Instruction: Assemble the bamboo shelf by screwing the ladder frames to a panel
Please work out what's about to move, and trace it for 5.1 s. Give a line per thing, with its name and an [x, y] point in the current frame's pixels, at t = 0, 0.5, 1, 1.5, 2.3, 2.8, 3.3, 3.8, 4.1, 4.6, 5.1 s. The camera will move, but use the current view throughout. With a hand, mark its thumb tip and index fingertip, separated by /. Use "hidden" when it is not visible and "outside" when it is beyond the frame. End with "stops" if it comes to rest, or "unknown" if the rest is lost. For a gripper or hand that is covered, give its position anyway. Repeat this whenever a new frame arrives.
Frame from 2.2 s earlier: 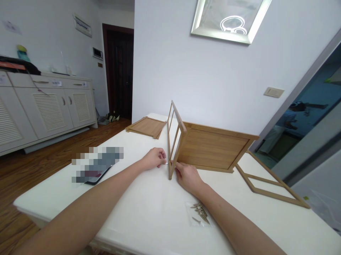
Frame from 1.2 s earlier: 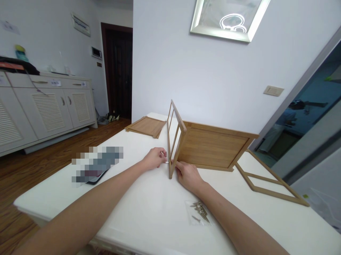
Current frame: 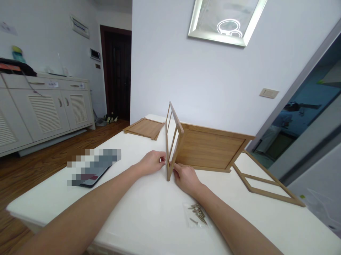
bamboo shelf panel: [209, 148] [208, 150] [208, 151] [207, 150] [209, 152] [208, 150] [212, 154] stops
small silver hex key: [164, 163] [165, 164] [162, 161] [160, 159] [167, 125] [170, 129] [169, 128] [169, 124] stops
left hand: [163, 162]/[164, 164] [164, 162]/[164, 164] [163, 162]/[164, 163] [162, 159]/[160, 159] [166, 118]/[167, 119] [168, 121]/[169, 123] [168, 120]/[169, 124] [170, 122]/[172, 123] [171, 123]/[173, 122] [171, 123]/[175, 123] [170, 124]/[172, 124]
right hand: [176, 171]/[169, 163] [177, 170]/[169, 162] [183, 167]/[175, 162] [178, 171]/[169, 162] [180, 173]/[167, 160] [187, 141]/[181, 133] [180, 127]/[175, 122] stops

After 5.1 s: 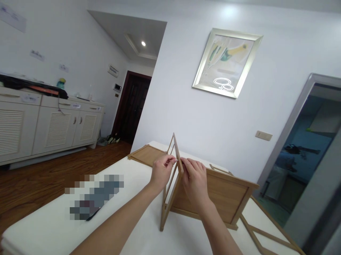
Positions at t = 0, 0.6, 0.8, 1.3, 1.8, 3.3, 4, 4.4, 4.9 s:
small silver hex key: [175, 160] [166, 162] [161, 170] hidden hidden hidden hidden hidden hidden
left hand: [175, 159]/[177, 160] [165, 159]/[164, 159] [160, 169]/[160, 171] [154, 181]/[154, 184] [155, 183]/[154, 184] [154, 184]/[152, 186] [154, 183]/[152, 186] [153, 187]/[154, 190] [142, 197]/[143, 199]
right hand: [185, 166]/[180, 158] [207, 190]/[199, 176] [213, 214]/[201, 201] [207, 222]/[198, 214] [205, 222]/[196, 217] [203, 228]/[200, 222] [256, 210]/[255, 207] [244, 216]/[240, 214] [240, 218]/[234, 214]

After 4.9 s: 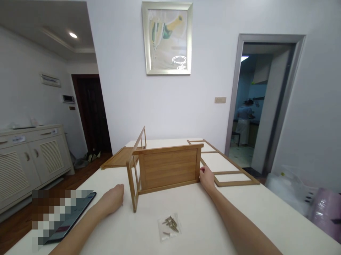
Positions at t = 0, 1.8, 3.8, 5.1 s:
bamboo ladder frame: [137, 163] [138, 162] [144, 161] [144, 161]
bamboo ladder frame: [220, 162] [220, 162] [217, 164] [211, 160]
right hand: [203, 171]/[200, 170] [203, 174]/[198, 175] [257, 184]/[258, 185] [223, 194]/[221, 190]

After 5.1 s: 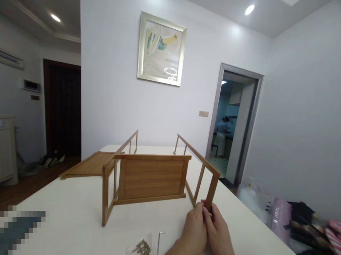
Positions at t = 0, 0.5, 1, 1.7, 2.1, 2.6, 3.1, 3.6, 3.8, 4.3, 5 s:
bamboo shelf panel: [153, 178] [153, 178] [153, 178] [153, 178] [153, 178] [153, 178] [153, 178] [153, 179] [154, 181] [154, 181] [145, 179]
bamboo ladder frame: [120, 169] [120, 169] [120, 169] [120, 169] [120, 169] [120, 169] [120, 169] [124, 163] [126, 164] [122, 166] [115, 169]
bamboo ladder frame: [193, 170] [192, 172] [190, 171] [192, 172] [192, 172] [193, 172] [190, 169] [196, 172] [196, 172] [196, 175] [183, 170]
left hand: [207, 209]/[210, 204] [205, 212]/[209, 206] [203, 212]/[206, 203] [205, 213]/[208, 206] [204, 213]/[207, 205] [204, 211]/[208, 205] [194, 195]/[195, 183] [169, 159]/[162, 162] [170, 160]/[164, 162] [169, 161]/[162, 164] [162, 161]/[157, 162]
right hand: [203, 207]/[201, 202] [204, 211]/[200, 201] [202, 209]/[199, 196] [203, 211]/[199, 200] [203, 211]/[200, 199] [205, 208]/[201, 198] [201, 201]/[199, 198] [206, 200]/[204, 200] [206, 201]/[203, 201] [209, 211]/[205, 210] [195, 209]/[195, 210]

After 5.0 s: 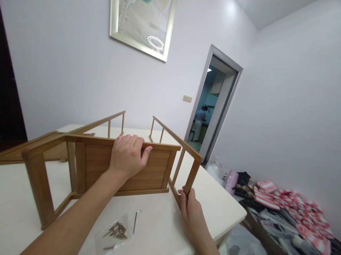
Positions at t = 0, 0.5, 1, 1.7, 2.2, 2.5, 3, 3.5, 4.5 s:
bamboo shelf panel: [127, 168] [125, 168] [125, 168] [125, 168] [125, 168] [125, 168] [125, 168] [124, 168] [120, 169]
bamboo ladder frame: [172, 156] [172, 156] [169, 156] [169, 157] [169, 157] [170, 157] [173, 160] [172, 163] [165, 163]
left hand: [149, 146]/[143, 148] [149, 146]/[142, 147] [149, 146]/[142, 148] [149, 146]/[142, 148] [149, 146]/[142, 148] [148, 146]/[142, 148] [148, 146]/[142, 148] [144, 146]/[138, 148] [136, 145]/[131, 147]
right hand: [182, 192]/[181, 193] [180, 193]/[179, 192] [178, 197]/[175, 192] [178, 196]/[176, 193] [178, 200]/[175, 193] [177, 202]/[174, 193] [174, 208]/[172, 204] [170, 210]/[167, 198] [162, 205]/[160, 195]

